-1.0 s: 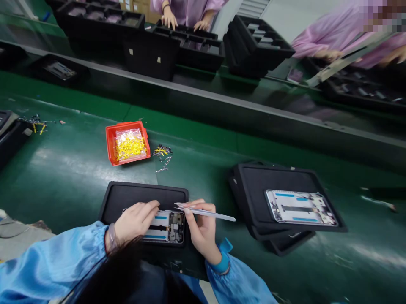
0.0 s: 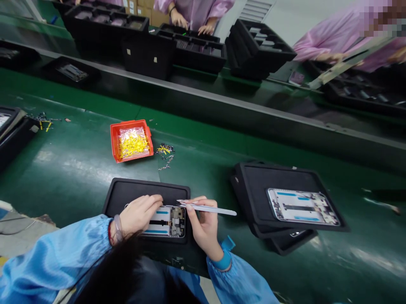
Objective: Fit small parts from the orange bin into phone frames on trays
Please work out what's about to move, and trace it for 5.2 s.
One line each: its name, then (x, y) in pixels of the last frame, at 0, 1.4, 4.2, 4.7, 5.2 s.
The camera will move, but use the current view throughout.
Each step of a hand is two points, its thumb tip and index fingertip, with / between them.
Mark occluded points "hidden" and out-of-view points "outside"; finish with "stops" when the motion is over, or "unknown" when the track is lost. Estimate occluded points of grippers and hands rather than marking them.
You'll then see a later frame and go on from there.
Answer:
silver tweezers: (208, 209) (222, 211) (247, 200) (205, 176) (175, 159)
black tray with phone frame: (292, 198) (292, 198) (289, 194) (189, 213) (154, 215)
right hand: (191, 205)/(195, 206) (205, 207)/(207, 206) (243, 204)/(254, 205) unknown

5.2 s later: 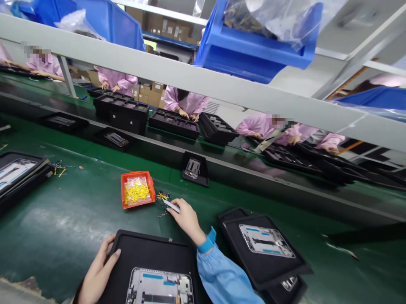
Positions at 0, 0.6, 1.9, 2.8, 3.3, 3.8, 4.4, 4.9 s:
silver tweezers: (171, 205) (172, 195) (147, 200) (148, 201) (154, 195) (151, 197) (149, 199) (162, 194)
black tray with phone frame: (154, 272) (154, 265) (135, 258) stops
left hand: (116, 246)/(121, 234) (124, 246)/(131, 232) (140, 192)/(146, 193) (140, 196)/(147, 194) (134, 190)/(140, 188) (136, 192)/(142, 190) (135, 194)/(141, 192) (134, 191)/(138, 194)
right hand: (171, 209)/(169, 208) (168, 197)/(170, 199) (145, 189)/(140, 190) (147, 192)/(142, 191) (153, 189)/(149, 189) (145, 192)/(143, 194) (143, 193)/(141, 197) (152, 189)/(152, 193)

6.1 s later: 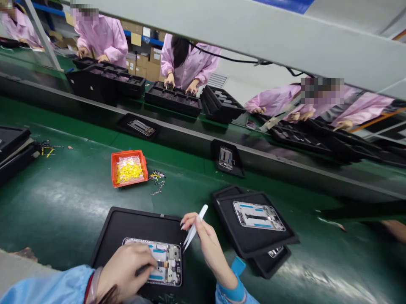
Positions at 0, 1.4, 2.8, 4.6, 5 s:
silver tweezers: (195, 228) (189, 247) (196, 242) (194, 243) (191, 240)
left hand: (148, 264)/(158, 272) (157, 243)/(161, 250) (160, 252)/(162, 251) (164, 259)/(165, 251) (158, 252)/(164, 249)
right hand: (197, 216)/(185, 231) (175, 246)/(173, 250) (183, 242)/(182, 241) (183, 244)/(182, 242) (179, 242)/(177, 238)

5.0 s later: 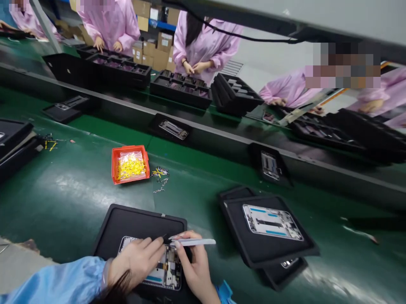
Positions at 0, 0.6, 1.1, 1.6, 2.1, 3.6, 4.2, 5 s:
silver tweezers: (193, 242) (186, 244) (185, 246) (182, 246) (182, 246) (183, 252) (195, 242) (201, 247)
small thin black part: (167, 241) (161, 241) (161, 241) (157, 242) (156, 241) (156, 241) (163, 241) (165, 243)
left hand: (157, 251)/(164, 248) (152, 240)/(156, 247) (152, 238)/(155, 247) (150, 248)/(154, 249) (150, 253)/(156, 249) (149, 252)/(155, 248) (149, 239)/(157, 244) (144, 245)/(159, 243)
right hand: (180, 243)/(178, 239) (173, 245)/(173, 241) (172, 246)/(174, 243) (168, 245)/(169, 246) (168, 245)/(170, 245) (169, 249)/(168, 250) (180, 242)/(185, 239) (186, 245)/(192, 242)

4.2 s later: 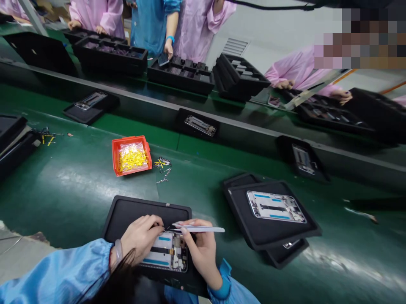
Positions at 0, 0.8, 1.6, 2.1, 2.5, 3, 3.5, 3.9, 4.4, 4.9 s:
silver tweezers: (200, 229) (207, 234) (194, 238) (195, 238) (190, 240) (185, 246) (178, 243) (189, 242) (190, 241) (231, 260)
small thin black part: (168, 229) (171, 231) (168, 231) (168, 231) (167, 231) (166, 232) (166, 232) (166, 232) (166, 233) (169, 240)
right hand: (185, 229)/(190, 227) (192, 232)/(197, 229) (180, 235)/(182, 235) (181, 235)/(184, 235) (178, 235)/(179, 237) (174, 239)/(173, 235) (176, 240)/(169, 240) (176, 238)/(173, 236) (177, 236)/(175, 235) (215, 242)/(216, 239)

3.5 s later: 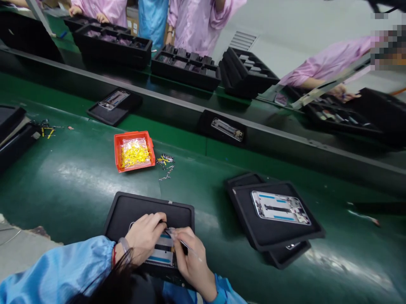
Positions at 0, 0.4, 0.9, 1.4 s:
silver tweezers: (180, 241) (192, 240) (193, 239) (235, 260)
right hand: (178, 238)/(172, 238) (178, 235)/(175, 235) (179, 234)/(178, 233) (219, 242)/(220, 239)

